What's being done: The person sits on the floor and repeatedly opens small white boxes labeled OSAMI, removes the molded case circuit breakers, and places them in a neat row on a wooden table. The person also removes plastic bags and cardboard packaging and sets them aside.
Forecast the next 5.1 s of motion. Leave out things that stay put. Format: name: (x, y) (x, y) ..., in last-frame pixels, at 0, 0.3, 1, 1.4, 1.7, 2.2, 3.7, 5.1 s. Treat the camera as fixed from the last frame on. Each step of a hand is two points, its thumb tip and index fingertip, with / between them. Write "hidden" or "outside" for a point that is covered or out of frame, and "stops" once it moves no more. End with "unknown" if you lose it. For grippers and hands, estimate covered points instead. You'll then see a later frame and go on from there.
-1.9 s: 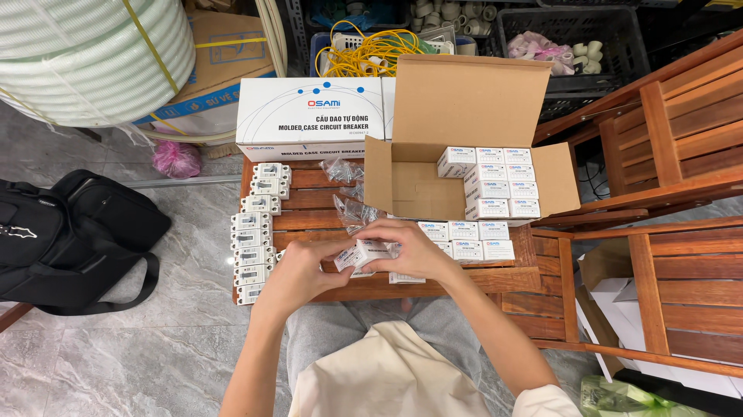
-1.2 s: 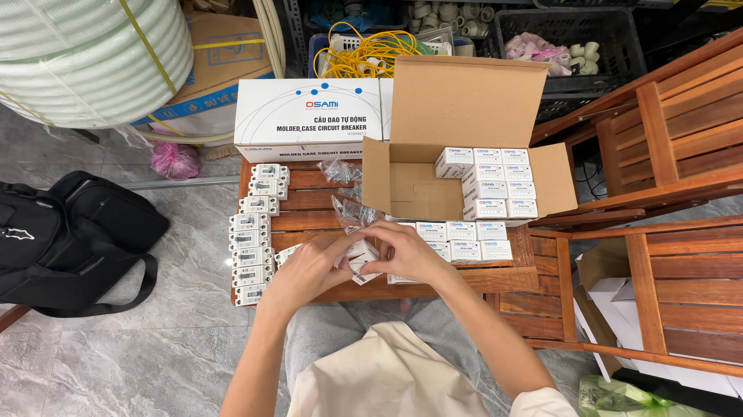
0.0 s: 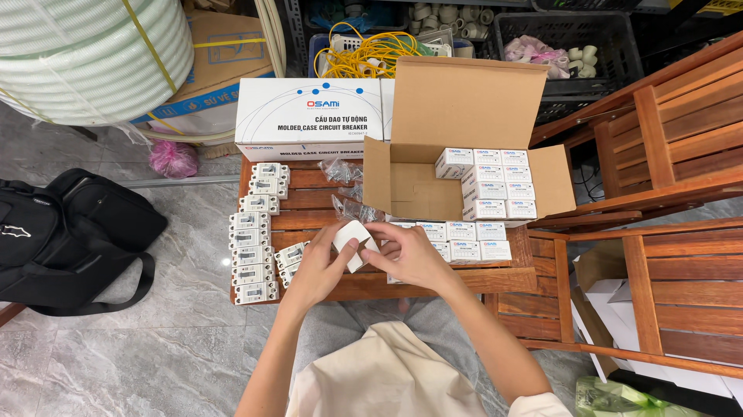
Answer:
white circuit breaker: (290, 254) (290, 254) (290, 254) (290, 254) (290, 254) (299, 252) (371, 234) (364, 241)
left hand: (356, 237)/(351, 224) (340, 233)/(353, 220) (345, 251)/(333, 208) (357, 263)/(344, 223) (359, 263)/(340, 224) (304, 251)/(290, 247) (365, 232)/(354, 219) (357, 260)/(347, 224)
right hand: (363, 258)/(361, 228) (376, 241)/(368, 220) (384, 228)/(367, 228) (388, 231)/(383, 212) (397, 223)/(397, 201) (396, 220)/(395, 198) (370, 259)/(376, 227) (376, 250)/(369, 240)

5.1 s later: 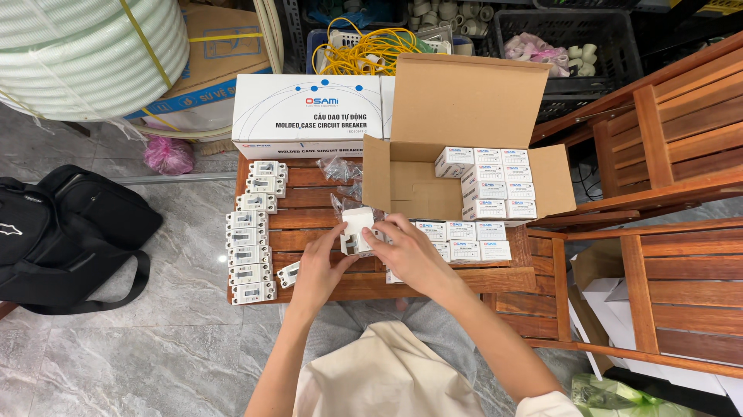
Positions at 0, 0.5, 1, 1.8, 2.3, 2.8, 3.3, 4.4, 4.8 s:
small clear bag of screws: (341, 203) (341, 203) (341, 203) (335, 196) (359, 219) (360, 227) (360, 233) (349, 242) hidden
left hand: (355, 258)/(345, 222) (356, 258)/(347, 222) (325, 221)/(319, 208) (325, 203)/(327, 198) (345, 216)/(350, 206) (361, 241)/(361, 223) (358, 235)/(359, 222) (338, 244)/(338, 241) (342, 242)/(345, 240)
right hand: (374, 248)/(368, 238) (371, 251)/(366, 239) (369, 249)/(367, 233) (379, 222)/(373, 210) (373, 228)/(366, 218) (368, 237)/(363, 223) (366, 245)/(364, 223) (354, 242)/(349, 239) (381, 239)/(378, 238)

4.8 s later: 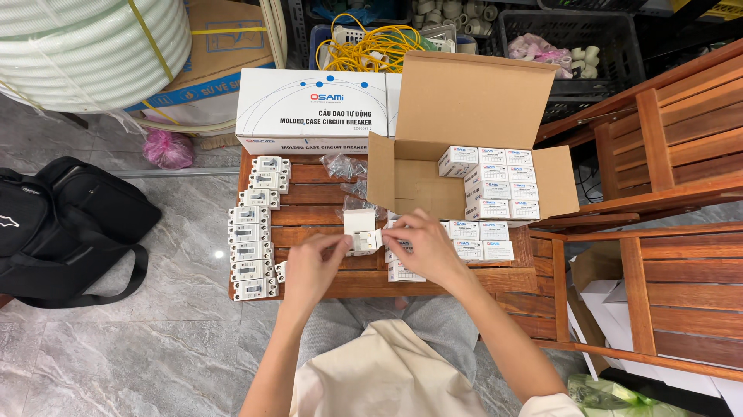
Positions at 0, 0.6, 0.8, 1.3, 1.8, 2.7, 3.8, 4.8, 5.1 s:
small white OSAMI box: (362, 236) (360, 233) (360, 234) (360, 240) (360, 241) (362, 242) (460, 285) (444, 274) (444, 274)
left hand: (346, 241)/(349, 239) (354, 257)/(360, 243) (355, 255)/(360, 243) (353, 248)/(349, 244) (366, 253)/(350, 245) (351, 252)/(352, 247) (354, 259)/(351, 239) (354, 251)/(355, 240) (359, 249)/(360, 239)
right hand: (385, 238)/(381, 237) (379, 247)/(367, 244) (373, 245)/(366, 243) (374, 238)/(365, 237) (373, 244)/(368, 243) (372, 251)/(373, 252) (469, 301)/(457, 261) (457, 178)/(455, 155) (457, 171)/(457, 149)

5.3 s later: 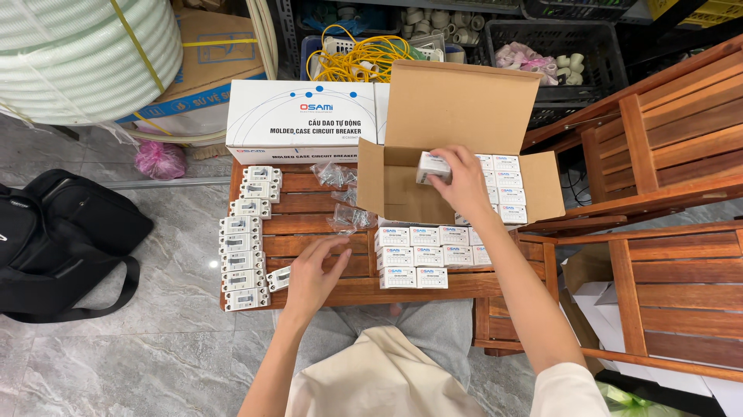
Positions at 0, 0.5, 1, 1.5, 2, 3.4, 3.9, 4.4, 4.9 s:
small white OSAMI box: (434, 168) (378, 225) (383, 235) (377, 240) (366, 252) (348, 265) (357, 262) (351, 262) (349, 262)
left hand: (348, 253)/(349, 242) (368, 233)/(374, 215) (368, 246)/(374, 217) (360, 237)/(374, 208) (338, 219)/(360, 220) (362, 266)/(346, 238) (330, 254)/(343, 237) (330, 251)/(337, 234) (286, 291)/(286, 266)
right hand: (431, 177)/(434, 154) (381, 238)/(374, 201) (377, 246)/(373, 201) (369, 239)/(369, 204) (351, 259)/(372, 216) (359, 251)/(361, 237) (370, 243)/(365, 235) (363, 241)/(362, 243) (361, 242)/(359, 232)

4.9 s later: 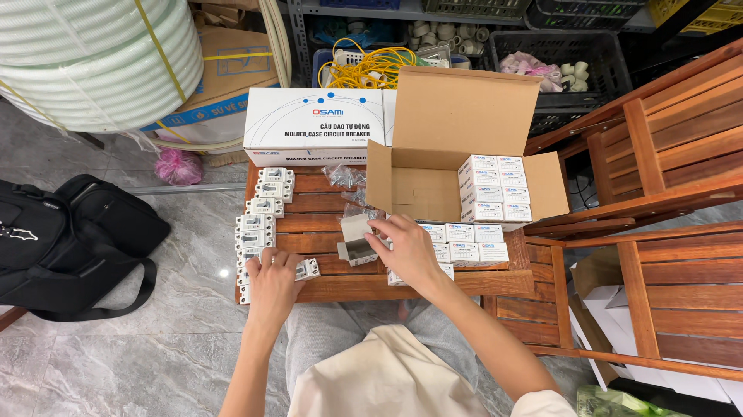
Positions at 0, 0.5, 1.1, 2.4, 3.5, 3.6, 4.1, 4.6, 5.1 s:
white circuit breaker: (304, 270) (320, 245) (350, 246) (376, 232) (363, 246) stops
small clear bag of screws: (353, 210) (353, 210) (353, 210) (353, 210) (353, 210) (353, 210) (351, 210) (331, 216) (347, 226)
left hand: (298, 284)/(298, 260) (333, 255)/(316, 236) (361, 248)/(345, 246) (374, 261)/(341, 218) (311, 238)/(325, 236) (294, 230)/(309, 227) (343, 223)/(339, 210) (318, 218)/(317, 213) (336, 228)/(333, 223)
right hand: (370, 235)/(368, 225) (343, 252)/(338, 223) (353, 251)/(355, 223) (386, 224)/(384, 202) (371, 238)/(369, 240) (383, 232)/(377, 232) (384, 226)/(382, 224) (382, 225)/(377, 217) (357, 233)/(358, 217)

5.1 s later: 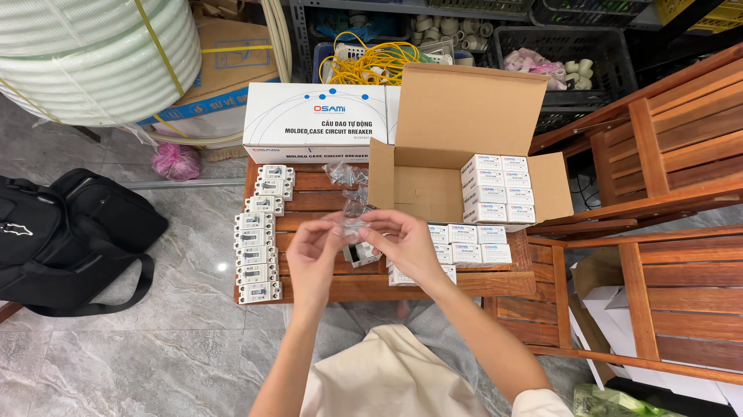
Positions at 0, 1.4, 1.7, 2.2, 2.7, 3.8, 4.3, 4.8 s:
small clear bag of screws: (352, 228) (361, 246) (358, 245) (355, 249) hidden hidden hidden hidden
left hand: (340, 229)/(337, 224) (358, 250)/(357, 242) (354, 250)/(344, 231) (349, 255)/(342, 248) (345, 257)/(342, 247) (352, 254)/(352, 246) (364, 263)/(357, 248) (367, 253)/(355, 249)
right hand: (361, 234)/(361, 217) (368, 252)/(363, 239) (371, 248)/(362, 242) (369, 252)/(360, 254) (358, 256)/(356, 261) (380, 239)/(377, 238) (373, 230)/(375, 227) (373, 226)/(369, 225)

